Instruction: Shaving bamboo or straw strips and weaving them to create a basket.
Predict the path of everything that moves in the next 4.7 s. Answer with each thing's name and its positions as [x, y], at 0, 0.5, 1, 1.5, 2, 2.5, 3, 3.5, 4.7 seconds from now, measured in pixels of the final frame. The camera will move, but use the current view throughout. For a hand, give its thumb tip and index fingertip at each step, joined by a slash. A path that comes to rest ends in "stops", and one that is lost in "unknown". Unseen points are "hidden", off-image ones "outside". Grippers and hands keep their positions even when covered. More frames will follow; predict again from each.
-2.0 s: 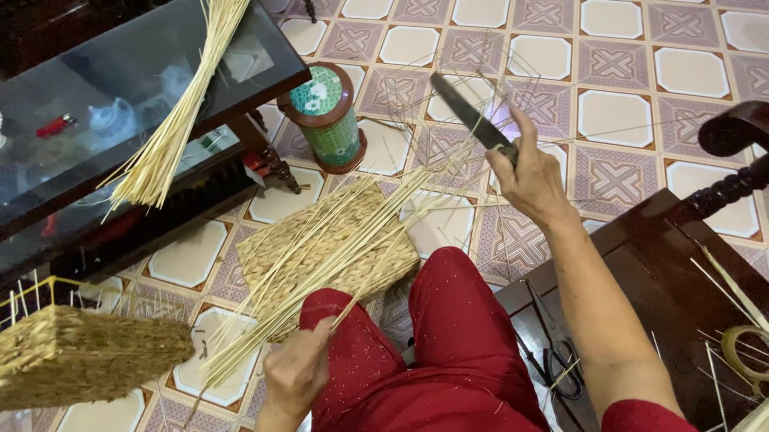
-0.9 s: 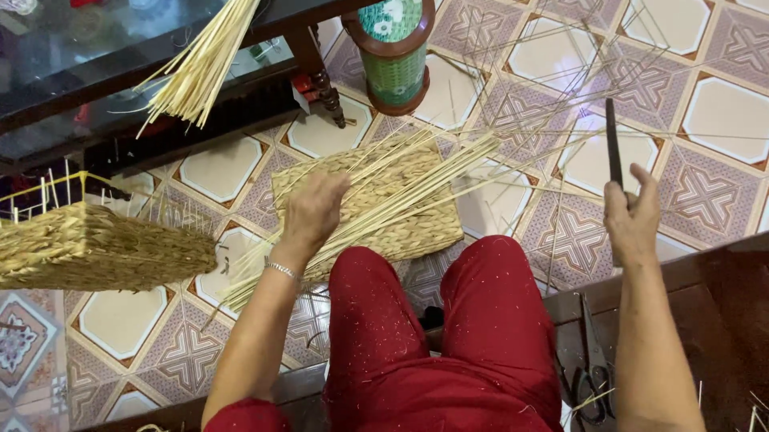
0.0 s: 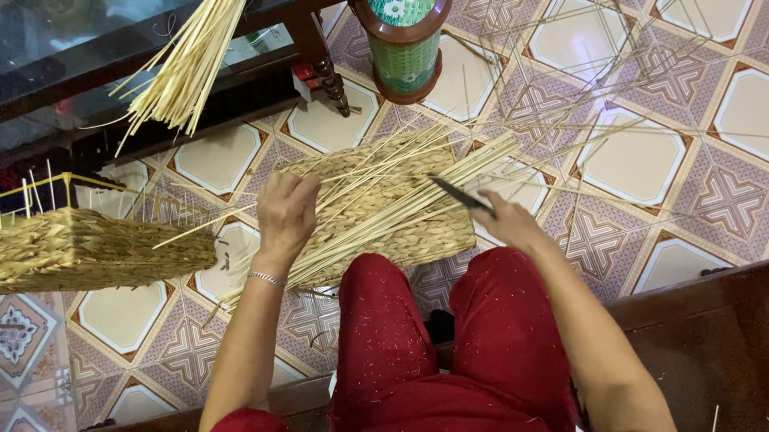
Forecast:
dark-bladed knife with wooden handle: [471, 202] [494, 180] [495, 224] [500, 226] [501, 226] [505, 225] [504, 227] [508, 230] [467, 344]
thin pale bamboo strip: [315, 184] [336, 193] [344, 187] hidden hidden hidden hidden hidden hidden
long pale bamboo strip: hidden hidden hidden hidden [377, 222] [360, 223] [295, 237] [290, 238] [321, 372]
left hand: [317, 185]/[316, 183] [329, 206]/[333, 204] [336, 210]/[337, 198] [379, 228]/[387, 209] [380, 223]/[386, 220] [360, 211]/[363, 205] [347, 213]/[348, 209] [348, 207]/[352, 196] [435, 343]/[443, 326]
right hand: [470, 211]/[481, 191] [498, 192]/[514, 181] [498, 240]/[511, 222] [500, 242]/[512, 224] [501, 242]/[514, 224] [504, 241]/[516, 223] [505, 245]/[518, 225] [508, 247]/[519, 228] [492, 361]/[441, 318]

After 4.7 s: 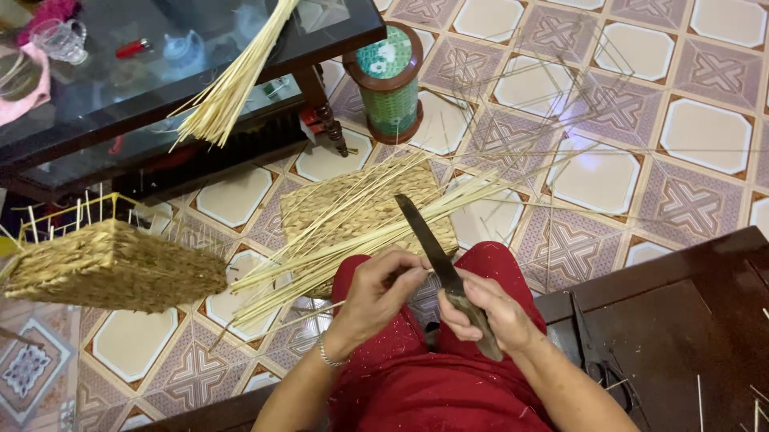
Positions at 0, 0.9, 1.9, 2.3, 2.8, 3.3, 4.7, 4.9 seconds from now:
dark-bladed knife with wooden handle: [448, 276] [474, 294] [468, 296] [470, 290] [455, 293] [479, 272] [496, 266] [470, 281]
long pale bamboo strip: [330, 307] [332, 314] [334, 317] [336, 313] [340, 313] [348, 303] [463, 258] [463, 265]
left hand: [422, 275]/[427, 264] [426, 296]/[423, 295] [430, 300]/[426, 301] [431, 294]/[424, 294] [433, 290]/[424, 295] [411, 285]/[408, 289] [392, 282]/[390, 292] [407, 283]/[400, 294]
right hand: [467, 279]/[427, 264] [500, 298]/[446, 283] [498, 302]/[444, 291] [497, 296]/[443, 289] [474, 290]/[432, 284] [495, 271]/[442, 266] [517, 267]/[466, 252] [492, 276]/[439, 266]

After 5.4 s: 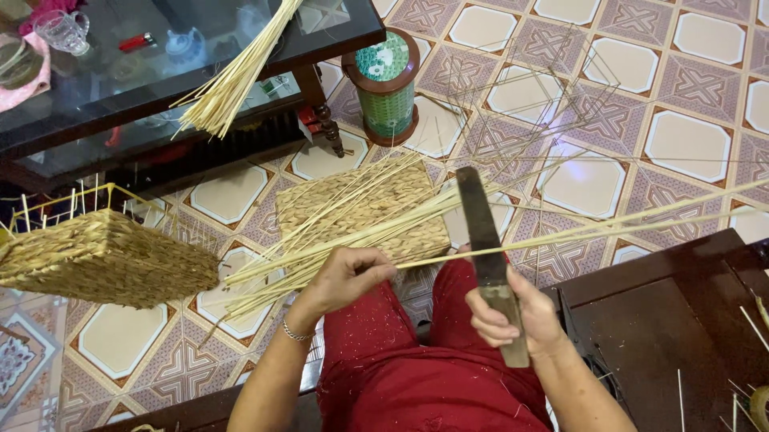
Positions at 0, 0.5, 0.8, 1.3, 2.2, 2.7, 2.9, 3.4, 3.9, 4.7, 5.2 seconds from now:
dark-bladed knife with wooden handle: [491, 266] [466, 271] [535, 179] [420, 211] [508, 141] [606, 102] [707, 105] [528, 190] [530, 207] [524, 215] [481, 210]
long pale bamboo strip: [511, 247] [552, 240] [521, 176] [438, 187] [449, 202] [465, 225] [453, 210] [455, 232] [468, 241] [475, 239] [429, 236]
thin split bamboo strip: hidden hidden hidden hidden hidden hidden hidden hidden [390, 235] [340, 204] hidden
left hand: [396, 273]/[392, 283] [432, 264]/[430, 267] [439, 269]/[444, 257] [407, 233]/[399, 220] [378, 285]/[378, 281] [362, 323]/[363, 319] [345, 320]/[348, 318] [379, 307]/[383, 308] [364, 277]/[370, 273] [309, 236]/[310, 228] [409, 252]/[413, 250]
right hand: [508, 266]/[460, 254] [486, 268]/[447, 265] [534, 177]/[520, 158] [426, 236]/[433, 192] [513, 166]/[545, 113] [609, 123]/[643, 90] [705, 123]/[708, 109] [503, 197]/[490, 194] [495, 218]/[495, 206] [496, 224]/[498, 218] [452, 219]/[453, 212]

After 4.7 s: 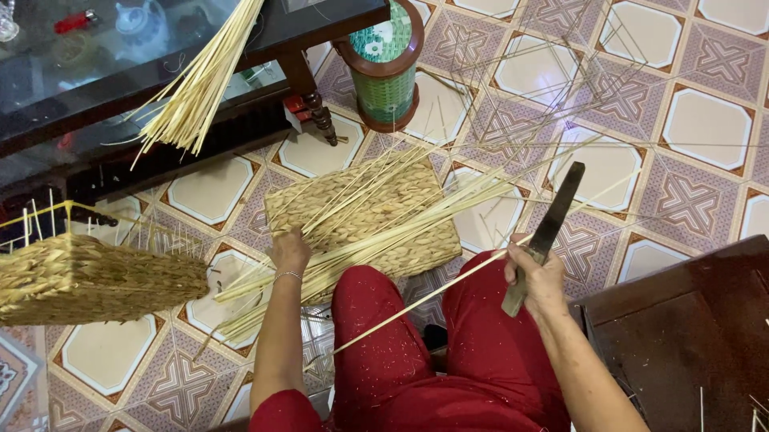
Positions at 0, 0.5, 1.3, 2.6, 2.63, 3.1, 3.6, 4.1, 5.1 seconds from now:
dark-bladed knife with wooden handle: [543, 239] [499, 239] [487, 349] [510, 396] [510, 396] [509, 397] [506, 399] [506, 398] [506, 373]
long pale bamboo strip: [487, 263] [438, 268] [414, 354] [355, 409] [356, 409] [354, 409] [350, 409] [349, 406] [355, 403]
left hand: [298, 245]/[298, 234] [416, 287]/[418, 280] [423, 365]/[419, 341] [456, 385]/[455, 379] [456, 385]/[455, 380] [456, 388]/[453, 384] [459, 390]/[454, 389] [458, 382]/[450, 383] [450, 361]/[439, 369]
right hand: [511, 247]/[513, 239] [465, 251]/[464, 239] [508, 352]/[463, 312] [545, 401]/[468, 369] [544, 399]/[467, 368] [546, 404]/[468, 368] [538, 405]/[464, 372] [533, 397]/[462, 372] [531, 377]/[468, 348]

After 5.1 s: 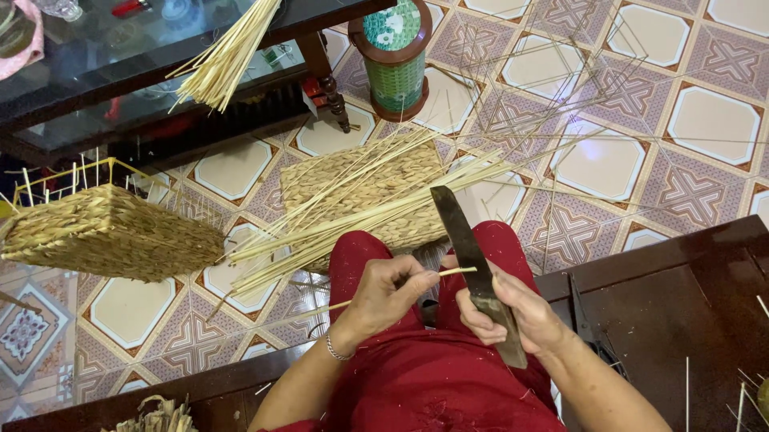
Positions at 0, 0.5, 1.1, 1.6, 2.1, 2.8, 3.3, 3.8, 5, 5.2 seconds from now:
dark-bladed knife with wooden handle: [478, 277] [466, 290] [482, 284] [476, 286] [490, 273] [476, 285] [480, 283] [477, 278] [499, 266] [500, 266]
long pale bamboo strip: [348, 304] [356, 309] [359, 295] [360, 301] [381, 289] [401, 291] [445, 278] [447, 272] [472, 256] [474, 257]
left hand: [434, 279]/[425, 289] [448, 275]/[440, 285] [444, 271]/[437, 280] [448, 277]/[437, 287] [436, 275]/[437, 280] [450, 278]/[449, 282] [440, 279]/[439, 279] [447, 275]/[448, 276] [454, 265]/[452, 266] [456, 267]/[454, 269]
right hand: [497, 275]/[448, 261] [481, 286]/[452, 278] [497, 272]/[451, 272] [491, 275]/[458, 278] [508, 265]/[467, 267] [495, 276]/[460, 280] [506, 273]/[455, 275] [497, 270]/[463, 276] [512, 260]/[469, 251] [517, 256]/[467, 259]

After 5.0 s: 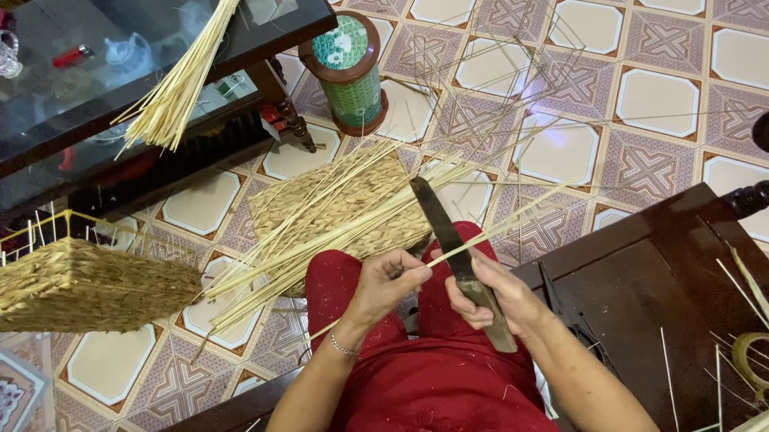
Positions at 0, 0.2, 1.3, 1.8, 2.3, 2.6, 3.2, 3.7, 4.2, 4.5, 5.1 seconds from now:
dark-bladed knife with wooden handle: [464, 265] [464, 266] [470, 262] [477, 263] [447, 280] [473, 259] [473, 256] [467, 235] [409, 182] [385, 199] [431, 168]
long pale bamboo strip: [439, 259] [441, 260] [456, 252] [497, 241] [484, 250] [514, 226] [523, 223] [545, 190] [488, 179] [382, 207] [391, 219]
left hand: [424, 270]/[423, 272] [426, 272]/[425, 273] [410, 274]/[410, 278] [409, 276]/[408, 281] [425, 274]/[422, 280] [407, 272]/[407, 277] [405, 272]/[404, 276] [416, 250]/[418, 239] [428, 291]/[422, 270] [368, 243]/[344, 213] [355, 261]/[354, 258]
right hand: [474, 258]/[435, 255] [478, 254]/[434, 263] [479, 255]/[433, 253] [488, 256]/[447, 257] [461, 269]/[431, 272] [490, 252]/[442, 248] [493, 249]/[442, 246] [472, 223]/[439, 214] [414, 197]/[418, 173] [390, 221]/[395, 185] [439, 188]/[453, 142]

